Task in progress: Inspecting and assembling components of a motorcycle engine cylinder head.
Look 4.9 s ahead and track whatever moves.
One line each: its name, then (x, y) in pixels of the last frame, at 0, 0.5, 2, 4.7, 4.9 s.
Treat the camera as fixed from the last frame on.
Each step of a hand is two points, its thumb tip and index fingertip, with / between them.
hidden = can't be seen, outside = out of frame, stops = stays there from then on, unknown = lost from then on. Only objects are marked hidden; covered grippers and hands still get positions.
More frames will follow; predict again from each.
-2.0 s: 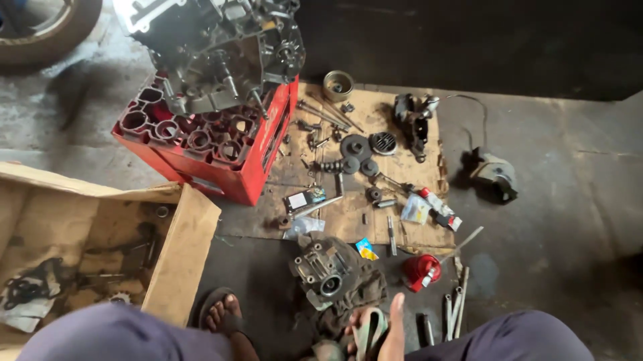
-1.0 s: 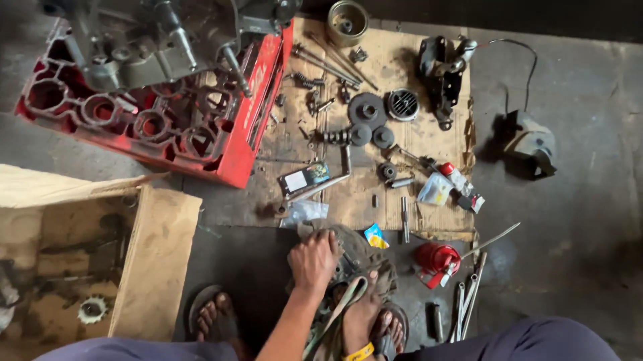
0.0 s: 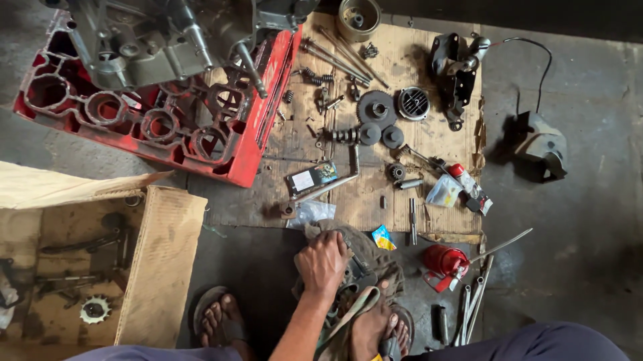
grey metal cylinder head: (345, 276) (345, 272) (343, 257) (353, 266) (350, 268)
green patterned cloth: (344, 323) (343, 320) (329, 280) (311, 304) (318, 312)
left hand: (338, 234)/(332, 242) (338, 234)/(333, 242) (341, 245)/(334, 241) (356, 237)/(343, 240) (356, 236)/(343, 239)
right hand: (376, 289)/(366, 290) (369, 287)/(373, 289) (353, 279)/(345, 283) (333, 331)/(308, 328) (360, 320)/(332, 310)

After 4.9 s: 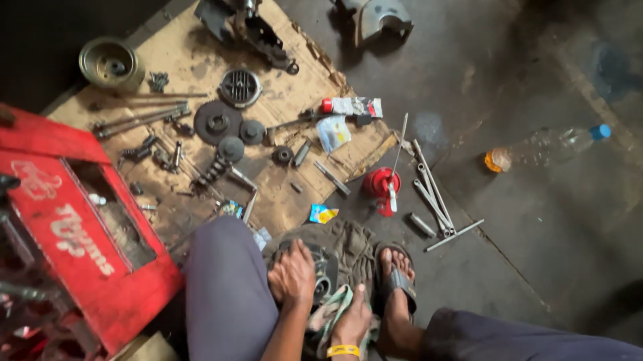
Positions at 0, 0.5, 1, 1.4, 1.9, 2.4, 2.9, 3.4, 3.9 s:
green patterned cloth: (330, 313) (319, 330) (324, 332) (316, 329) (318, 329) (316, 330) (315, 330) (321, 327) (322, 327)
right hand: (362, 287)/(340, 298) (340, 298)/(337, 299) (331, 297)/(334, 290) (318, 296)/(327, 286) (324, 294)/(329, 292) (324, 295)/(328, 291) (321, 294)/(326, 294) (341, 292)/(339, 293) (343, 295)/(338, 303)

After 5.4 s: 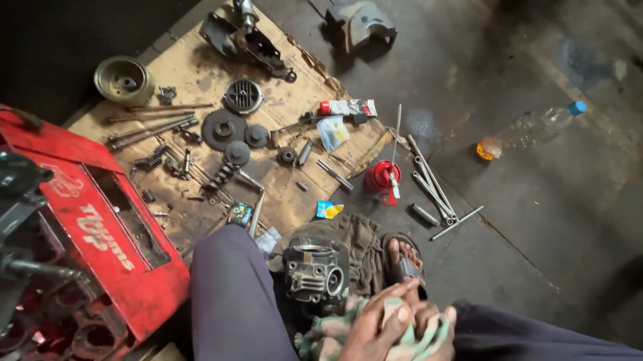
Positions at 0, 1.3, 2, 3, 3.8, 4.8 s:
grey metal cylinder head: (315, 271) (315, 271) (315, 271) (326, 268) (326, 270) (325, 262)
green patterned cloth: (372, 336) (324, 333) (371, 344) (343, 335) (334, 336) (327, 314)
left hand: (404, 315)/(408, 289) (389, 324)/(377, 321) outside/(365, 328) (324, 240)/(313, 250) (310, 243)/(305, 253) (310, 245)/(306, 251)
right hand: (464, 306)/(454, 294) (380, 277)/(364, 309) (393, 252)/(379, 286) (381, 251)/(364, 274) (371, 254)/(359, 286) (355, 250)/(341, 276)

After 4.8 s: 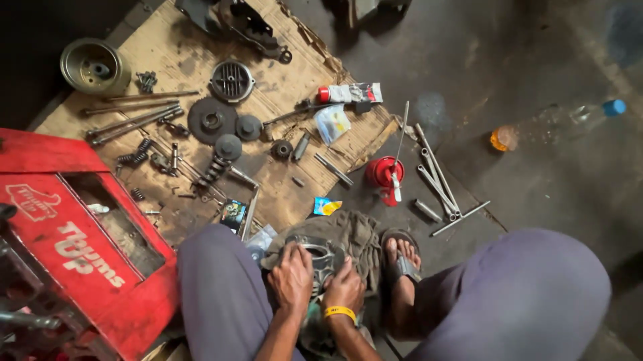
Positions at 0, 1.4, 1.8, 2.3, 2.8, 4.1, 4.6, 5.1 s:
grey metal cylinder head: (316, 265) (316, 260) (315, 258) (309, 253) (314, 258) (317, 272) (317, 268) (314, 265)
green patterned cloth: (316, 319) (316, 314) (314, 312) (312, 306) (317, 313) (323, 321) (325, 322) (319, 318)
right hand: (347, 257)/(331, 279) (347, 260)/(348, 261) (348, 263)/(349, 269) (330, 255)/(335, 250) (329, 263)/(333, 257) (364, 276)/(356, 283) (357, 265)/(345, 289) (344, 253)/(338, 275)

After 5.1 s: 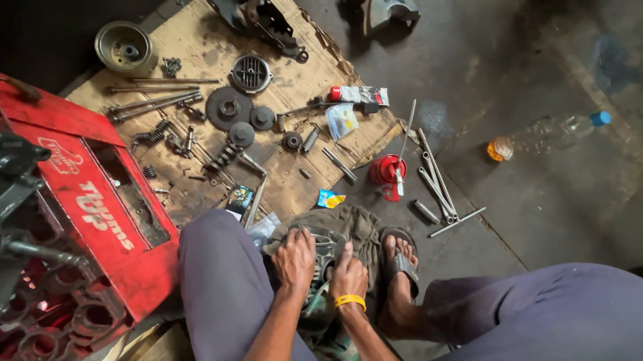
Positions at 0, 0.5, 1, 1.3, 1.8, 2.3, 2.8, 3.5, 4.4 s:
green patterned cloth: (320, 309) (318, 308) (315, 305) (316, 303) (313, 298) (319, 296) (325, 306) (318, 299) (314, 293)
right hand: (348, 245)/(340, 269) (346, 245)/(338, 268) (340, 246)/(337, 266) (346, 247)/(340, 267) (352, 259)/(343, 272) (358, 257)/(348, 272) (367, 253)/(352, 270) (329, 239)/(332, 262) (355, 253)/(346, 269)

